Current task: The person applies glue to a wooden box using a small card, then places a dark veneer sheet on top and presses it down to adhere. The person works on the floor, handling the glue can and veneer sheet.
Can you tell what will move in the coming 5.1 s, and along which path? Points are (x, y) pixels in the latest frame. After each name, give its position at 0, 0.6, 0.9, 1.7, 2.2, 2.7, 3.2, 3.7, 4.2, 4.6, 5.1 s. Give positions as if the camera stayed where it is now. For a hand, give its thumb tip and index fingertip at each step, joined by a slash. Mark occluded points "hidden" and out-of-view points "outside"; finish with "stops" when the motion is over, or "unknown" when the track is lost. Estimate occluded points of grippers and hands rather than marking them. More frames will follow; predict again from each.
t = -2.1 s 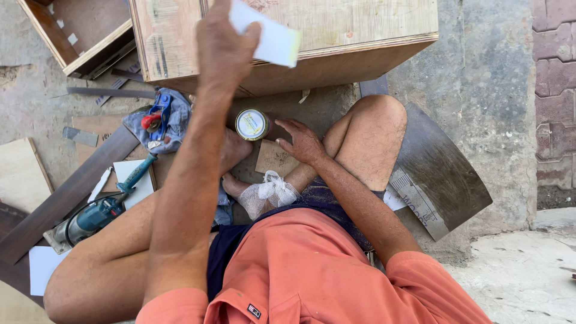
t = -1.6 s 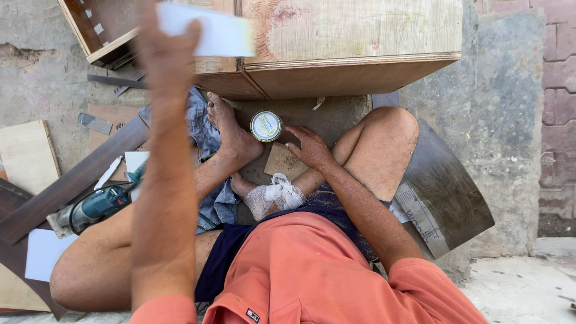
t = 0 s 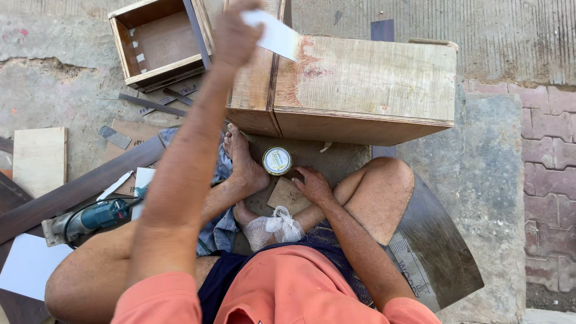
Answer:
white card with glue-stained edge: (272, 34) (252, 78) (182, 89) (195, 100) (148, 97) (185, 55) (225, 68) (203, 105) (224, 123) (276, 113) (410, 69)
left hand: (262, 20)/(248, 12) (238, 74)/(234, 54) (173, 83)/(170, 64) (186, 89)/(184, 82) (140, 92)/(122, 78) (182, 63)/(179, 58) (225, 73)/(220, 63) (206, 114)/(196, 104) (225, 134)/(212, 127) (269, 123)/(256, 106) (404, 69)/(399, 70)
right hand: (291, 178)/(293, 164) (299, 176)/(300, 165) (299, 176)/(301, 166) (297, 179)/(298, 168) (298, 177)/(298, 167) (326, 179)/(327, 167) (320, 183)/(321, 175) (324, 187)/(323, 177) (324, 191)/(323, 181) (317, 195)/(316, 185) (310, 199)/(311, 187)

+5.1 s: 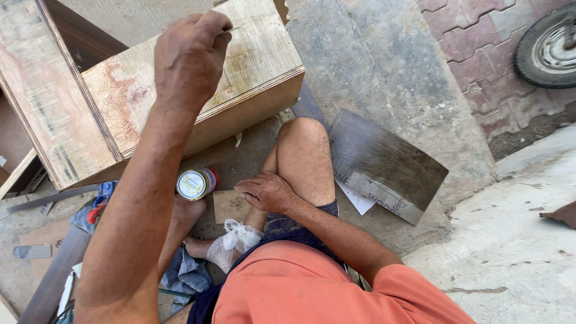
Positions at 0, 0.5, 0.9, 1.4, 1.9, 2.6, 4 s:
white card with glue-stained edge: (229, 30) (220, 25) outside outside (237, 9) (228, 4) (103, 232)
left hand: (223, 34)/(220, 37) (228, 29)/(227, 30) outside outside (234, 24)/(238, 7) (225, 15)/(227, 11) (88, 237)/(98, 236)
right hand: (245, 198)/(239, 188) (243, 201)/(236, 191) (244, 200)/(237, 190) (243, 199)/(237, 190) (243, 200)/(236, 190) (244, 200)/(236, 192) (223, 196)/(210, 167)

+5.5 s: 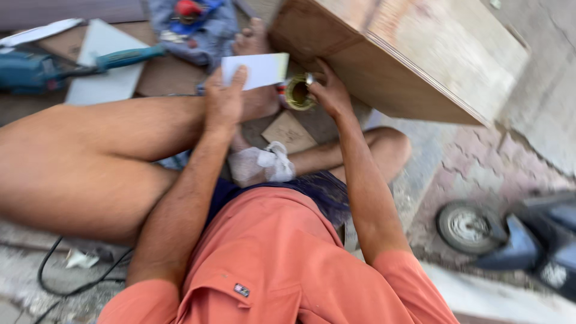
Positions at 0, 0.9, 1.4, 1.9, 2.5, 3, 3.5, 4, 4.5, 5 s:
white card with glue-stained edge: (255, 70) (258, 87) (299, 104) (309, 134) (310, 138) (325, 148) (333, 150) (332, 148) (332, 146) (328, 141)
grey-backed spreader strip: outside outside outside outside outside outside (280, 90) (278, 91) (265, 76) (278, 89)
round white can lid: (310, 81) (320, 129) stops
left hand: (245, 67)/(247, 67) (236, 78)/(245, 79) (279, 106)/(289, 101) outside outside (304, 42)/(298, 8) (276, 93)/(278, 85) (279, 95)/(280, 87) (266, 69)/(262, 67) (285, 78)/(282, 71)
right hand: (308, 86)/(317, 57) (317, 124)/(334, 111) (280, 126)/(296, 81) (293, 147)/(311, 112) (293, 152)/(308, 129) (310, 162)/(332, 133) (316, 164)/(338, 135) (314, 161)/(338, 132) (316, 160)/(338, 131) (313, 157)/(335, 127)

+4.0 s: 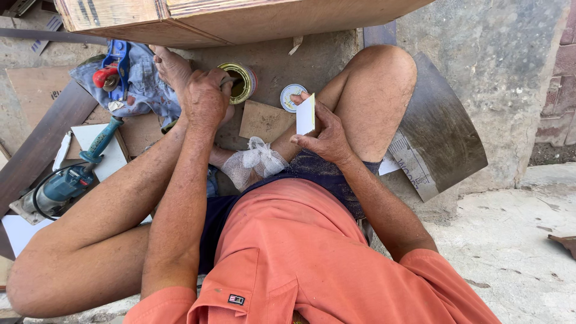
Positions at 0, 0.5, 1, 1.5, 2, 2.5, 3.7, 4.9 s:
white card with glue-stained edge: (306, 115) (303, 115) (296, 112) (294, 104) (293, 107) stops
grey-backed spreader strip: (229, 83) (197, 82) (186, 102) outside outside outside outside outside
left hand: (231, 87)/(226, 78) (191, 77)/(186, 78) (184, 89)/(178, 84) outside outside outside outside outside
right hand: (292, 142)/(304, 94) (291, 141)/(301, 93) (286, 140)/(294, 91) (286, 132)/(294, 81) stops

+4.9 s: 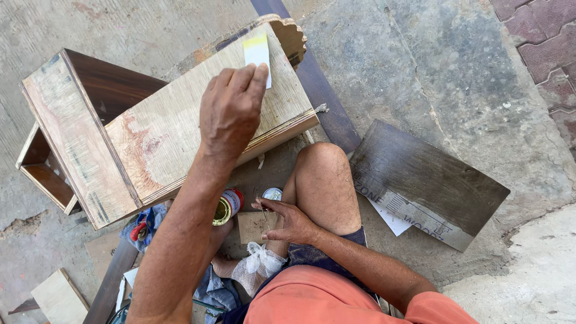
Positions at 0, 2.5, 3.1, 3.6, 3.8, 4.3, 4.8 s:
grey-backed spreader strip: (257, 60) (218, 23) (190, 25) (214, 12) (223, 7) (189, 22) (227, 14)
left hand: (256, 81)/(258, 65) (194, 2)/(187, 7) (173, 4)/(171, 9) unknown

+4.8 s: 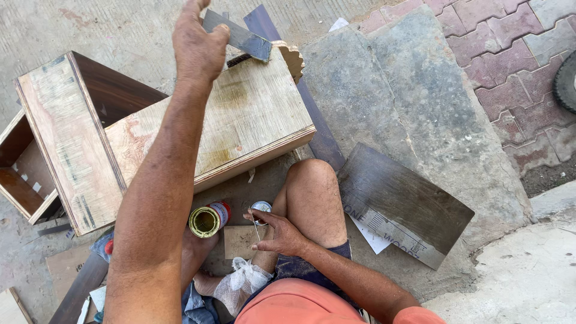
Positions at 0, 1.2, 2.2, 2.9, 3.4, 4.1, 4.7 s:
white card with glue-stained edge: (256, 229) (252, 226) (255, 225) (265, 230) (263, 220) (205, 246) (93, 249)
grey-backed spreader strip: (238, 36) (157, 83) (227, 40) (246, 108) (207, 178) (158, 267) (104, 313)
left hand: (218, 27)/outside (145, 80)/(127, 59) (219, 28)/(206, 1) (230, 108)/(221, 89) unknown
right hand: (254, 250)/(251, 207) (254, 250)/(250, 208) (255, 251)/(250, 209) (260, 251)/(255, 212) (263, 246)/(257, 208) (210, 272)/(204, 229) (101, 262)/(92, 233)

